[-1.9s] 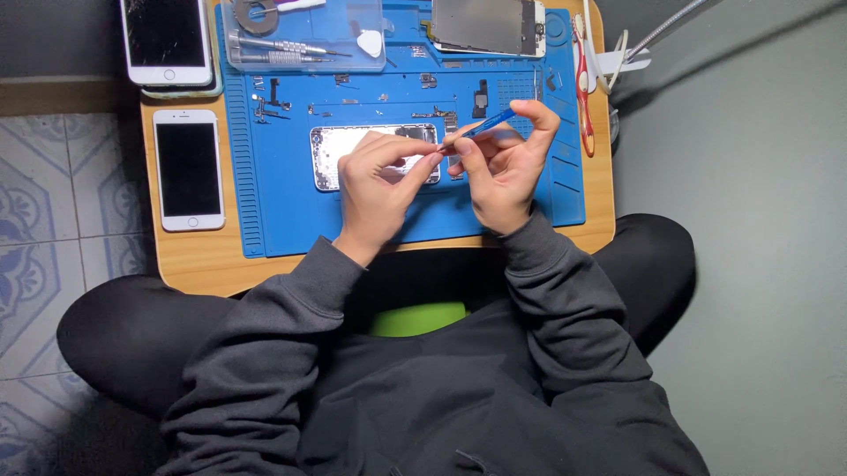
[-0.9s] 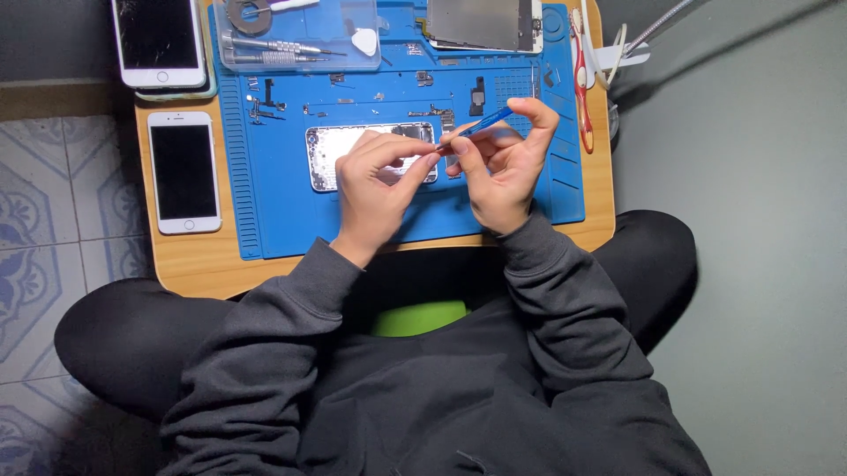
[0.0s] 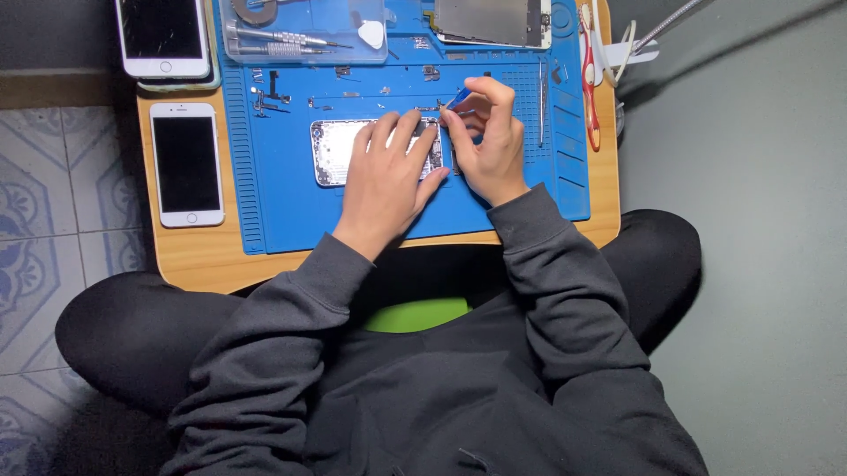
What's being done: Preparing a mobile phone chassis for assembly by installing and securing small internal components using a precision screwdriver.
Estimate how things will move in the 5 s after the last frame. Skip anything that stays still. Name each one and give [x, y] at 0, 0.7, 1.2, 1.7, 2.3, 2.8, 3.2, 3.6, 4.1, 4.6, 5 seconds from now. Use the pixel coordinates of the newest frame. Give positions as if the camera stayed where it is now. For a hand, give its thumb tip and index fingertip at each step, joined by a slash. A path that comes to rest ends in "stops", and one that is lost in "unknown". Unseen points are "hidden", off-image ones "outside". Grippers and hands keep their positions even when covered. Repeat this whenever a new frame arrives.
blue precision screwdriver: [458, 98] [454, 99] [451, 99] [448, 97] [450, 99] [448, 98] [441, 94] [444, 93] stops
right hand: [446, 112]/[473, 81] [443, 115]/[465, 83] [446, 108]/[456, 91] [441, 99]/[445, 96] [438, 97]/[446, 91] [438, 104]/[438, 86] [444, 97]/[441, 72] [439, 88]/[446, 77] [438, 99]/[440, 82] [445, 98]/[447, 89] [439, 98]/[445, 95]

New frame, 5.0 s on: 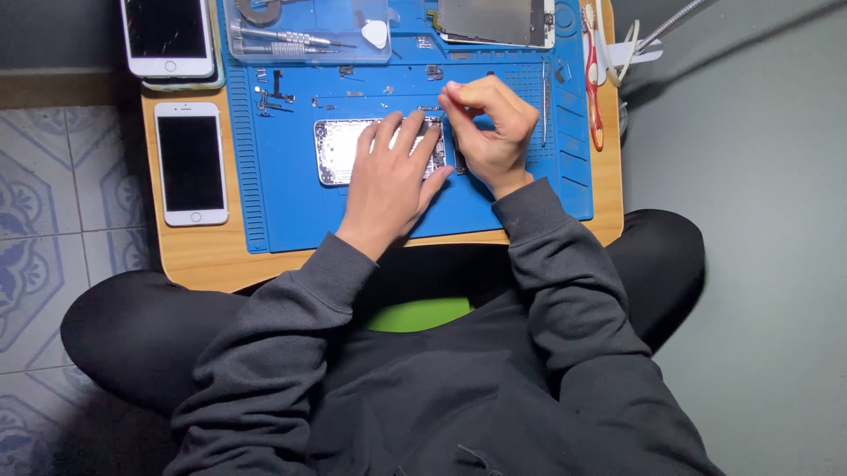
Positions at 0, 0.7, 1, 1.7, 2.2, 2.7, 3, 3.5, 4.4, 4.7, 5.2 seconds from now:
blue precision screwdriver: [450, 95] [454, 96] [484, 88] [510, 102] [519, 99] [519, 99] [531, 105] [539, 98] [531, 96] [530, 97] [466, 63]
dark ring magnet: [259, 8] [259, 8] [259, 8] [259, 8] [259, 8] [259, 8] [259, 8] [259, 8] outside outside outside
left hand: [446, 165]/[430, 124] [446, 165]/[432, 123] [448, 165]/[430, 125] [451, 161]/[437, 128] [449, 160]/[437, 130] [446, 156]/[435, 128] [441, 159]/[433, 128] outside/[206, 7] outside [258, 3]/[250, 12] [272, 2]/outside
right hand: [442, 98]/[448, 94] [440, 97]/[448, 88] [477, 88]/[496, 68] [507, 96]/[529, 76] [508, 98]/[533, 71] [498, 97]/[524, 76] [516, 91]/[525, 89] [526, 91]/[534, 91] [516, 90]/[526, 91] [514, 90]/[522, 91] [460, 66]/[462, 49]

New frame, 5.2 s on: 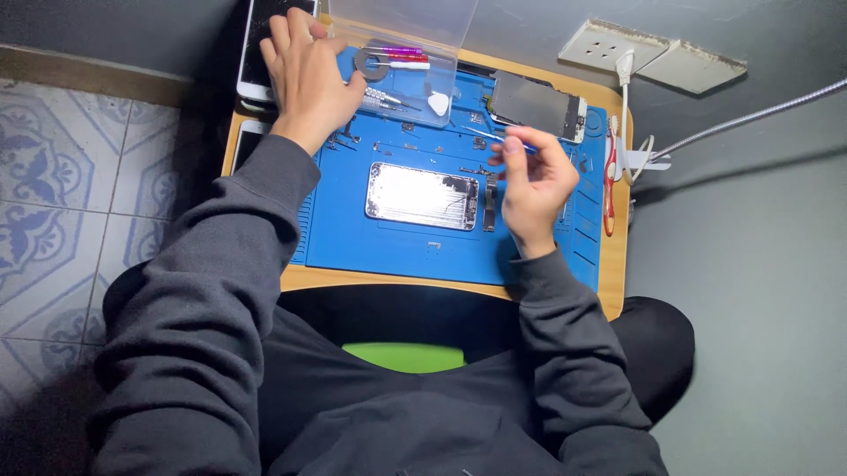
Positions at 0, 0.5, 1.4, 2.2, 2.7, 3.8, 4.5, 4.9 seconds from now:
blue precision screwdriver: [511, 141] [417, 58] [405, 50] [407, 51] stops
left hand: [351, 67]/[337, 42] [357, 69]/[349, 50] [360, 66]/[354, 45] stops
right hand: [506, 143]/[510, 130] [407, 60]/[405, 54] [392, 51]/[389, 44] stops

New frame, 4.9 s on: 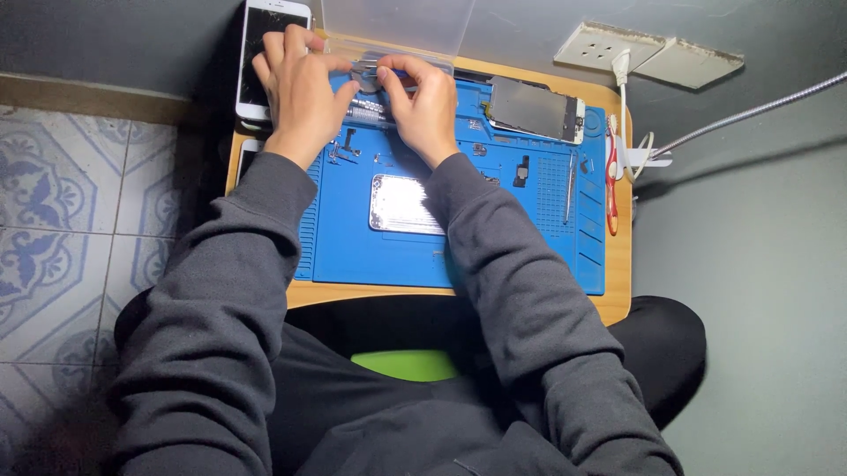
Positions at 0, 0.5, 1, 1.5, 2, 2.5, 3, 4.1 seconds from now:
blue precision screwdriver: [396, 73] [396, 73] [394, 72] [394, 71] [409, 49] hidden hidden hidden
left hand: [351, 80]/[342, 67] [351, 80]/[341, 65] [350, 80]/[341, 66] [343, 67]/[341, 68] [332, 29]/[330, 41] [306, 16]/[290, 31] [308, 32]/[299, 37] [318, 43]/[309, 49]
right hand: [383, 71]/[380, 64] [385, 72]/[382, 65] [381, 71]/[378, 63] [381, 71]/[377, 63] [407, 49]/[398, 33] [396, 102]/[392, 95] [386, 105]/[376, 93] [392, 92]/[375, 77]

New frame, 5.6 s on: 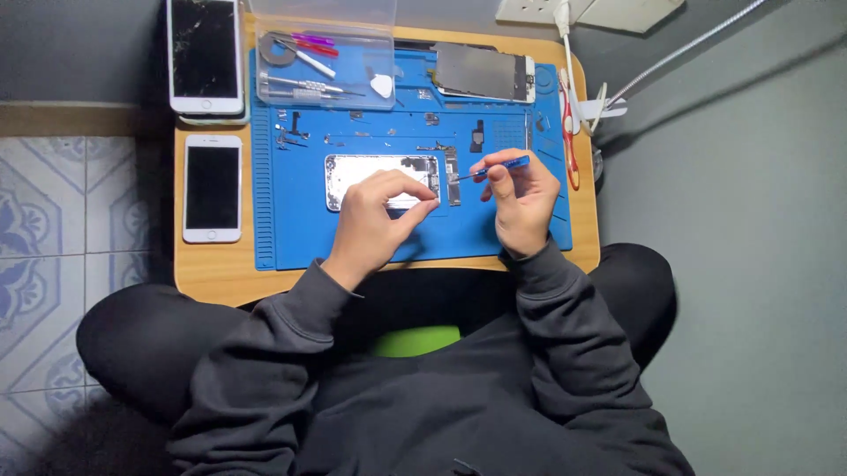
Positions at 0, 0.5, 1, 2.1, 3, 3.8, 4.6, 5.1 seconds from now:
blue precision screwdriver: [498, 167] [485, 191] [483, 193] [483, 196] [487, 196] stops
right hand: [492, 164]/[484, 161] [484, 189]/[495, 182] [480, 190]/[492, 182] [481, 193]/[492, 185] [486, 195]/[496, 187] stops

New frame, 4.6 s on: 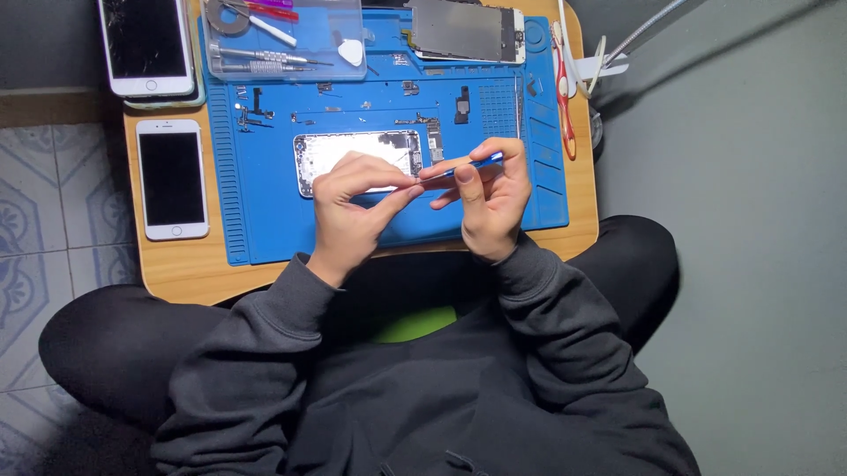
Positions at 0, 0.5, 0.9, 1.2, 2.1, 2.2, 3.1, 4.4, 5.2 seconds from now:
blue precision screwdriver: [471, 165] [472, 168] [487, 169] [492, 184] [476, 202] [478, 201] [480, 177] [435, 134] [432, 136]
left hand: [418, 185]/[414, 182] [420, 185]/[415, 182] [427, 205]/[419, 195] [429, 224]/[418, 213] [427, 228]/[418, 217] [430, 227]/[421, 216] [434, 205]/[423, 181] [420, 189]/[408, 161] [421, 189]/[409, 161]
right hand: [468, 164]/[480, 156] [466, 167]/[480, 158] [496, 171]/[502, 157] [499, 187]/[507, 169] [468, 209]/[486, 196] [468, 206]/[486, 193] [472, 179]/[486, 167] [421, 134]/[428, 129] [416, 135]/[421, 128]

